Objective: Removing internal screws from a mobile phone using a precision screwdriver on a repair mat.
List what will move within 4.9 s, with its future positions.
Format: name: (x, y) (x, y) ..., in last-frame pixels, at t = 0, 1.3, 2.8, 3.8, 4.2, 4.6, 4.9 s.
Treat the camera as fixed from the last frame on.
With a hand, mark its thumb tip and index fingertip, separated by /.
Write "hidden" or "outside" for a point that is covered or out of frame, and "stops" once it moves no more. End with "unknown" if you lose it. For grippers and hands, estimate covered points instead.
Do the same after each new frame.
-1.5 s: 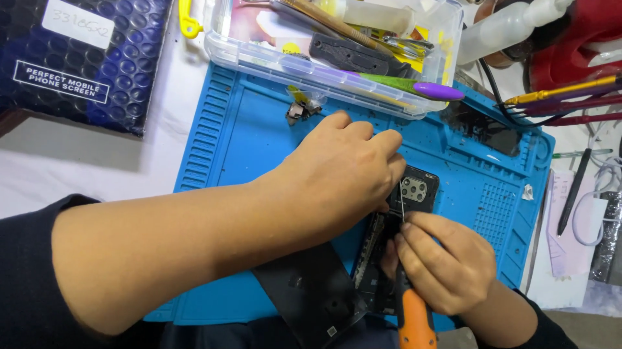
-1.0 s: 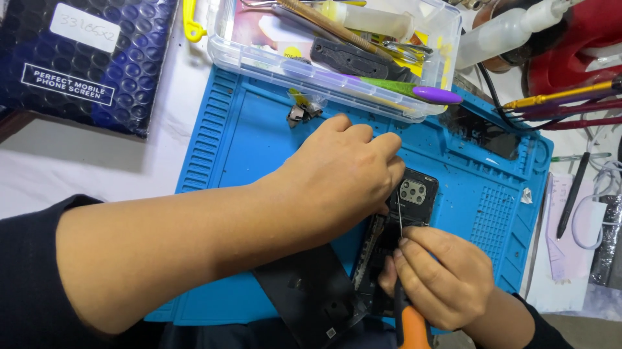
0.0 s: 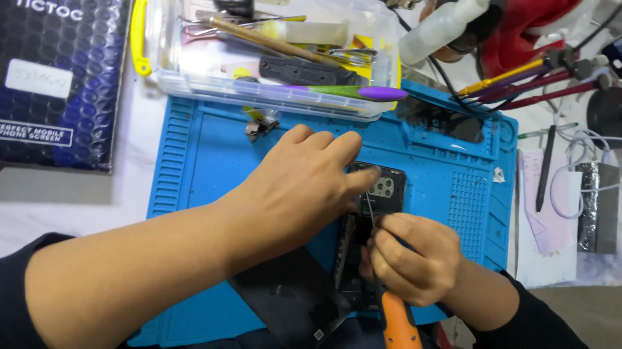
orange and black rotary tool with thin metal tip: (392, 301) (403, 299) (406, 299) (500, 283) (500, 279) (525, 258) (520, 246)
left hand: (353, 196)/(365, 179) (351, 208)/(357, 186) (356, 212)/(361, 183) (375, 222)/(349, 225) (369, 225)/(348, 234) (392, 262)/(356, 245) (371, 188)/(381, 197)
right hand: (365, 248)/(377, 250) (374, 240)/(384, 251) (376, 236)/(386, 242) (438, 215)/(440, 213) (435, 210)/(439, 212) (438, 195)/(442, 197) (438, 183)/(441, 187)

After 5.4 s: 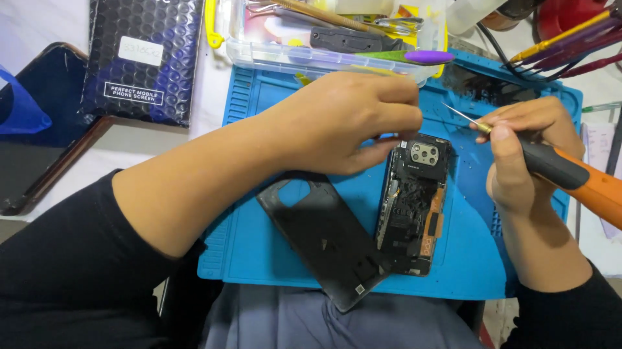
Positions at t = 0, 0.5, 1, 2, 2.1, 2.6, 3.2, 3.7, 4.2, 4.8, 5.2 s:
orange and black rotary tool with thin metal tip: (578, 178) (572, 176) (590, 180) (590, 190) (596, 191) outside (528, 225) (520, 230) (518, 240) (523, 230) (524, 234)
black phone back cover: (323, 240) (315, 247) (420, 139) (394, 93) (402, 89) (439, 111) (446, 119) (447, 135) (452, 137) (449, 136) (454, 143)
left hand: (394, 138)/(402, 132) (334, 215)/(339, 218) (413, 115)/(410, 138) (422, 109)/(413, 129) (421, 108)/(413, 129) (385, 105)/(401, 99) (406, 140)/(431, 90) (394, 153)/(431, 105) (398, 155)/(437, 107) (401, 155)/(432, 107) (400, 157)/(441, 108)
right hand: (497, 120)/(489, 135) (489, 123)/(488, 129) (506, 123)/(513, 130) (499, 127)/(503, 133) (505, 127)/(507, 129) (586, 128)/(588, 131) (456, 166)/(477, 156) (449, 182)/(461, 171) (442, 190)/(453, 184) (454, 171)/(467, 167) (452, 182)/(464, 176)

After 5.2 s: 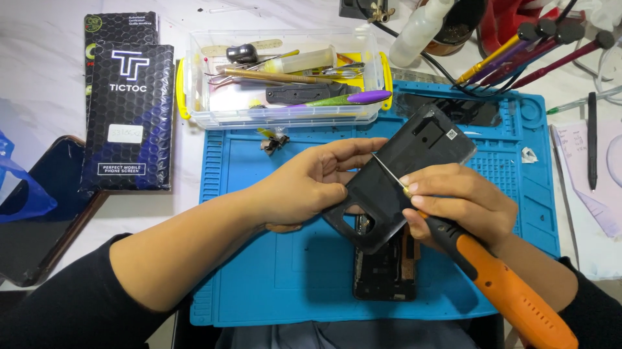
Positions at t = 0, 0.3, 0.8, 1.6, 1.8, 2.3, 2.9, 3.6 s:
orange and black rotary tool with thin metal tip: (474, 257) (475, 267) (476, 256) (479, 264) (468, 274) (476, 263) (466, 279) (477, 264)
right hand: (404, 214)/(412, 207) (406, 221)/(412, 215) (406, 211)/(415, 204) (409, 214)/(418, 210) (397, 227)/(405, 221) (406, 215)/(412, 209) (397, 231)/(403, 225) (407, 215)/(420, 205)

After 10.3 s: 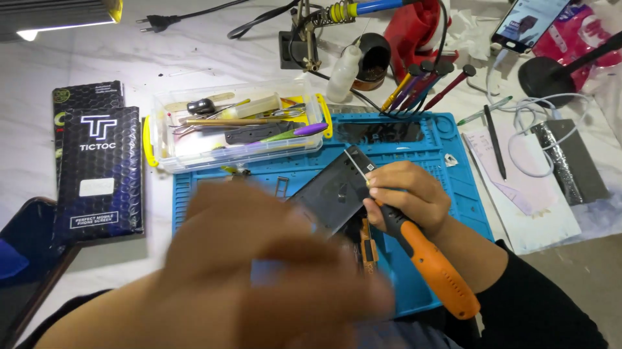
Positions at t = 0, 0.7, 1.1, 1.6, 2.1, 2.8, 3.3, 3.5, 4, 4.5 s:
orange and black rotary tool with thin metal tip: (414, 240) (498, 178) (490, 180) (478, 185) (429, 199) (446, 171) (449, 155) (456, 161) (486, 187) (479, 190)
black phone back cover: (332, 192) (348, 191) (310, 157) (303, 155) (312, 171) stops
left hand: (394, 287)/(374, 252) (337, 229)/(354, 175) (299, 187)/(322, 151) (320, 189)/(322, 178) (321, 280)/(345, 191) (321, 279)/(334, 190) (333, 243)/(341, 204) (336, 219)/(336, 194) (340, 219)/(339, 208) (334, 215)/(339, 203)
right hand: (368, 201)/(373, 196) (424, 143)/(429, 142) (419, 147)/(420, 146) (406, 155)/(406, 152) (365, 185)/(368, 173) (378, 170)/(377, 163) (396, 158)/(393, 156) (400, 164)/(395, 160) (411, 192)/(411, 179) (408, 195)/(408, 185)

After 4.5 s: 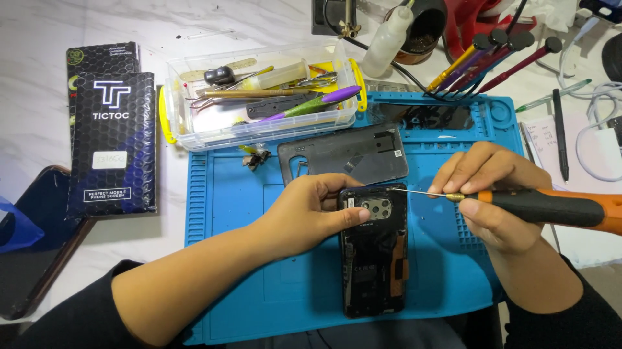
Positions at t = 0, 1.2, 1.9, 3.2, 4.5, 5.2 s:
orange and black rotary tool with thin metal tip: (564, 208) (574, 194) (543, 201) (555, 191) (521, 222) (556, 228)
left hand: (367, 215)/(372, 199) (366, 218)/(370, 204) (368, 222)/(374, 205) (368, 225)/(374, 204) stops
right hand: (461, 202)/(464, 191) (460, 196)/(462, 185) (430, 202)/(436, 194) (444, 197)/(445, 189) (408, 213)/(416, 208) (438, 215)/(448, 210)

